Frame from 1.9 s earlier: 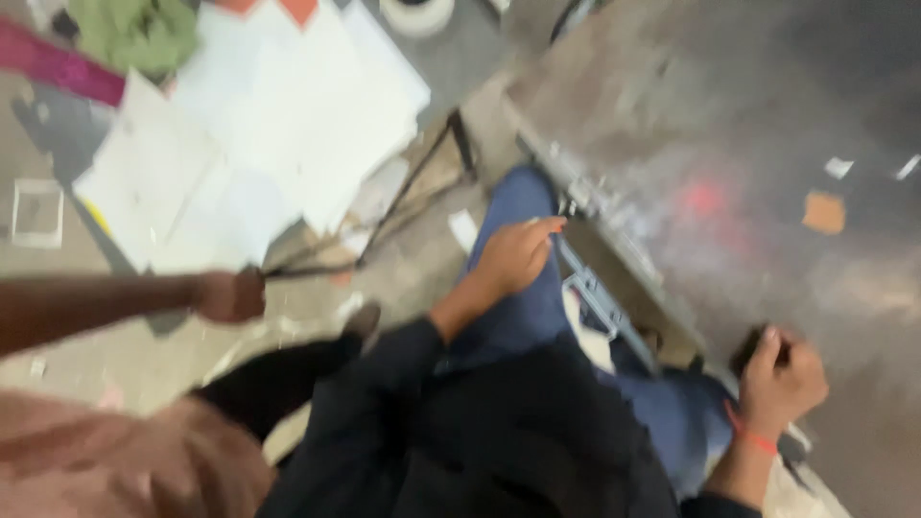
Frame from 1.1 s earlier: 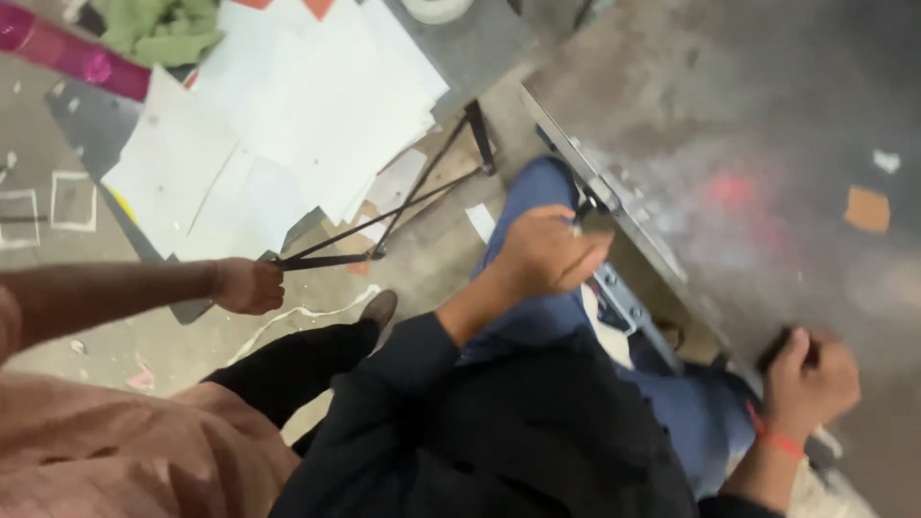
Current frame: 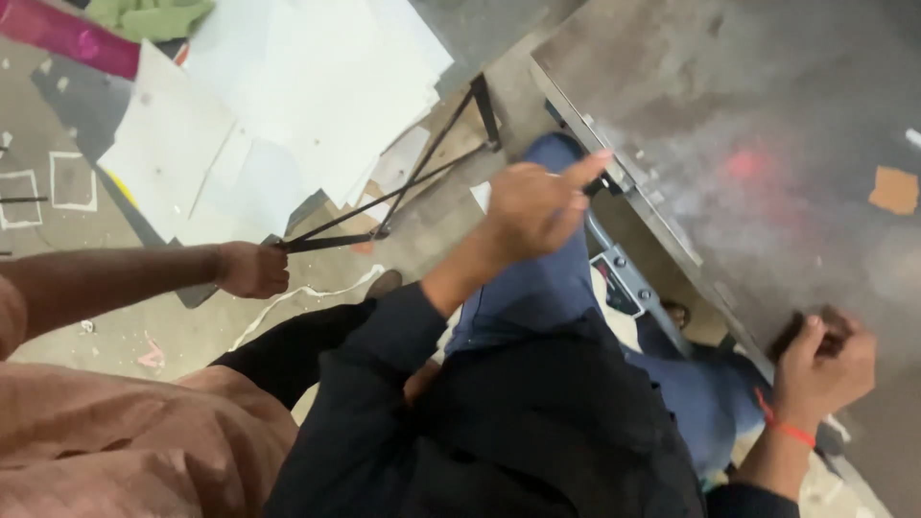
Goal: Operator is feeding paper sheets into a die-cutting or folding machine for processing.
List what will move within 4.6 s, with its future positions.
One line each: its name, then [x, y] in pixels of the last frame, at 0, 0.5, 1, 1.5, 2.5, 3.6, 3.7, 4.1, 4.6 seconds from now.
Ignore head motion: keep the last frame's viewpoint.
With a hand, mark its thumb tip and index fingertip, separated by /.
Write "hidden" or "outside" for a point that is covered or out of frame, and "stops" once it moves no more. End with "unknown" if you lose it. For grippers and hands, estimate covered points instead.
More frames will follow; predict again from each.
left hand: [571, 200]/[584, 176] [620, 280]/[648, 209] [625, 282]/[647, 208] [570, 195]/[664, 204] [517, 274]/[561, 140] [545, 257]/[592, 144] [546, 255]/[592, 146] [549, 257]/[597, 145] [563, 244]/[607, 172]
right hand: [814, 342]/[824, 335] [810, 340]/[823, 331] [815, 340]/[819, 333] [675, 320]/[721, 279] outside outside outside [879, 505]/outside [876, 492]/outside

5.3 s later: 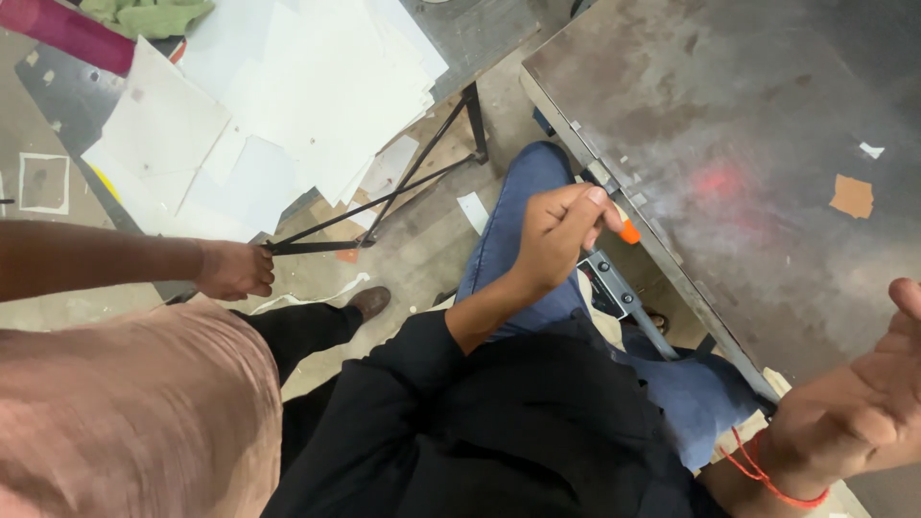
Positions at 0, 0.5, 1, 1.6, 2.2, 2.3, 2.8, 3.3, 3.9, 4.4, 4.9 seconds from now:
left hand: [596, 196]/[614, 227] [597, 212]/[613, 242] [718, 355]/[748, 337] [750, 365]/[786, 333] [747, 365]/[789, 354] [744, 360]/[785, 353] [755, 360]/[781, 352] [787, 359]/[822, 360] [818, 400]/[862, 384] [811, 409]/[823, 404] [784, 383]/[782, 381]
right hand: [879, 431]/[909, 315] [709, 346]/[708, 336] [778, 400]/[738, 358] [884, 462]/[797, 404] [850, 497]/[772, 423] [840, 496]/[769, 420] [821, 497]/[763, 426] outside/[810, 462] outside/[859, 484] outside/[828, 489] outside/[884, 504]

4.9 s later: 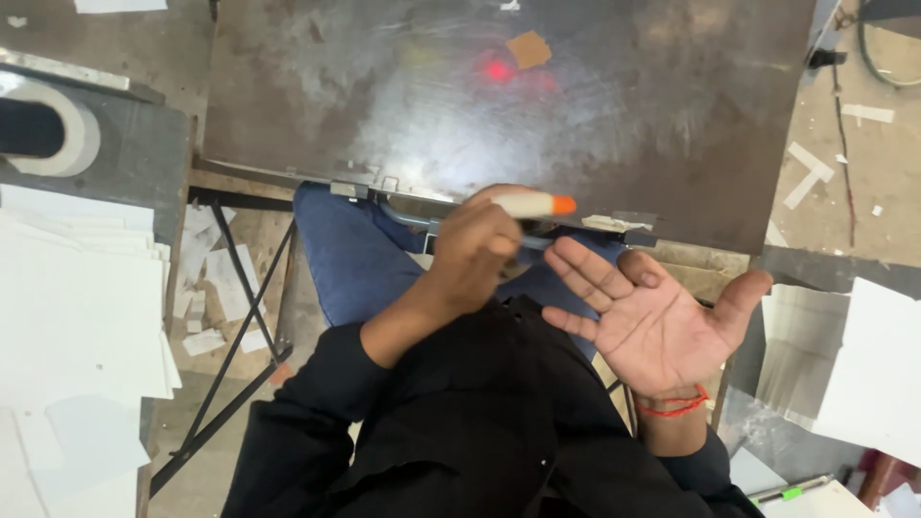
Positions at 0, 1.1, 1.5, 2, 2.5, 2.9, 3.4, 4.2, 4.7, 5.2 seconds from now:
left hand: [534, 241]/[534, 240] [543, 234]/[535, 223] [543, 238]/[537, 211] [520, 234]/[521, 220] [530, 237]/[527, 221] [530, 241]/[516, 226] [528, 237]/[526, 220] [519, 242]/[521, 228] [503, 222]/[503, 203] [513, 227]/[534, 213]
right hand: [770, 271]/[643, 278] [693, 350]/[588, 296] [688, 359]/[585, 293] [713, 301]/[600, 277] [675, 355]/[574, 292] [704, 321]/[589, 284] [677, 350]/[575, 291] [697, 313]/[583, 273] [727, 296]/[616, 265] [758, 274]/[658, 239]

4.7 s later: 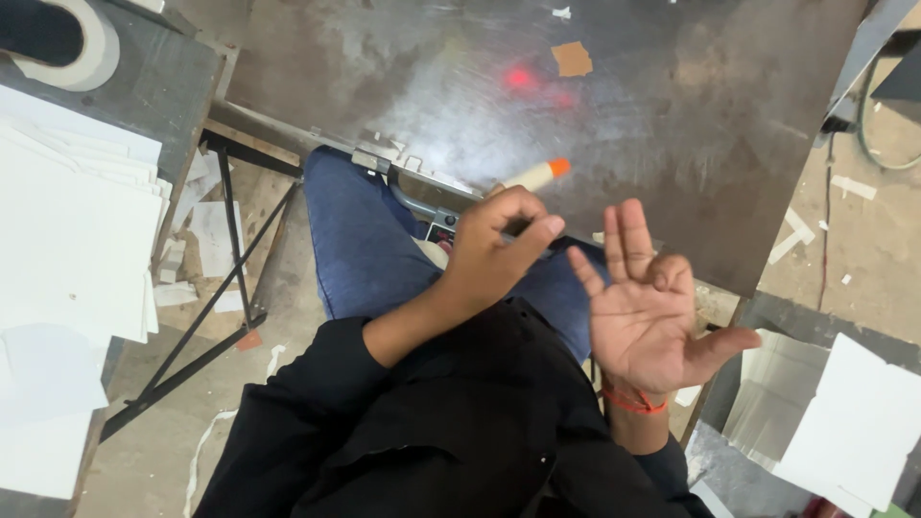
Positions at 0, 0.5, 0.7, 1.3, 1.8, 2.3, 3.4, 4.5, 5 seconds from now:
left hand: [546, 225]/[548, 206] [553, 232]/[576, 222] [557, 229]/[576, 224] [563, 237]/[584, 247] [568, 234]/[591, 245] [528, 241]/[529, 238] [591, 253]/[589, 253] [630, 283]/[632, 288] [619, 285]/[621, 289]
right hand: [762, 333]/[658, 285] [786, 317]/[696, 268] [756, 304]/[679, 270] [659, 293]/[658, 266] [644, 285]/[642, 258] [578, 286]/[592, 265] [668, 299]/[670, 287] [747, 330]/[744, 319] [673, 355]/[692, 361]

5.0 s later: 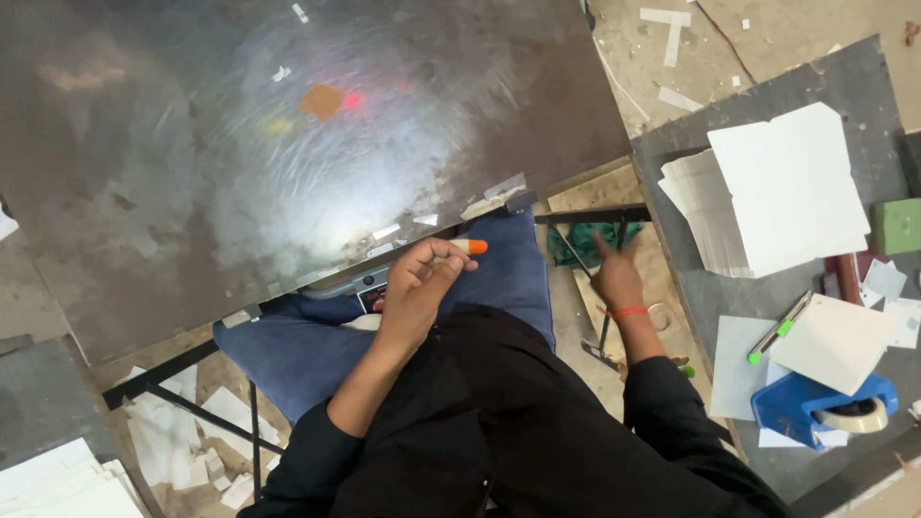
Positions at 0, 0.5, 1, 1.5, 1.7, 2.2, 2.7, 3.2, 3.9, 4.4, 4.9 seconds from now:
white die-cut paper sheet: [787, 189] [787, 189] [787, 189] [792, 186] [793, 178] [593, 60] [353, 68] [359, 68] [371, 74] hidden hidden
white die-cut paper sheet: hidden hidden hidden hidden hidden [758, 221] [758, 221] [758, 221] [758, 221] [758, 221] [800, 234]
left hand: [459, 260]/[467, 259] [453, 264]/[462, 262] [442, 269]/[450, 268] [408, 308]/[400, 295] [411, 307]/[401, 294] [418, 293]/[410, 279] [405, 297]/[403, 279] [408, 299]/[409, 283] [403, 295]/[398, 302] [331, 456]/[461, 423] [411, 259]/[409, 268]
right hand: [593, 247]/[609, 241] [565, 223]/[545, 216] [571, 225]/[561, 226] [701, 222]/[781, 202] [737, 214]/[783, 195] [601, 155]/[596, 123] [395, 118]/[377, 116] [402, 118]/[383, 114] [359, 101]/[353, 74] [377, 252]/[363, 249] [717, 246]/[787, 242]

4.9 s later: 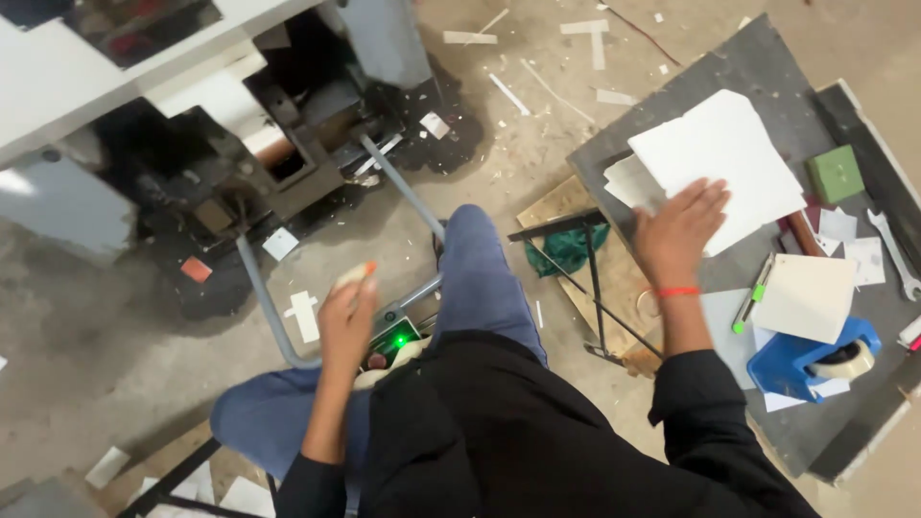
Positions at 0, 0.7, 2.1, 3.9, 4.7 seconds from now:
white die-cut paper sheet: [717, 168] [750, 161] [275, 138] hidden [224, 100]
white die-cut paper sheet: hidden hidden [672, 180] [694, 138] [426, 52]
left hand: [372, 289]/[374, 298] [276, 357]/[262, 363] outside [338, 327]/[335, 327] [362, 224]/[362, 212]
right hand: [654, 200]/[712, 179] [718, 201]/[722, 203] [340, 165]/[315, 167] [682, 161]/[694, 154] [503, 128]/[479, 85]

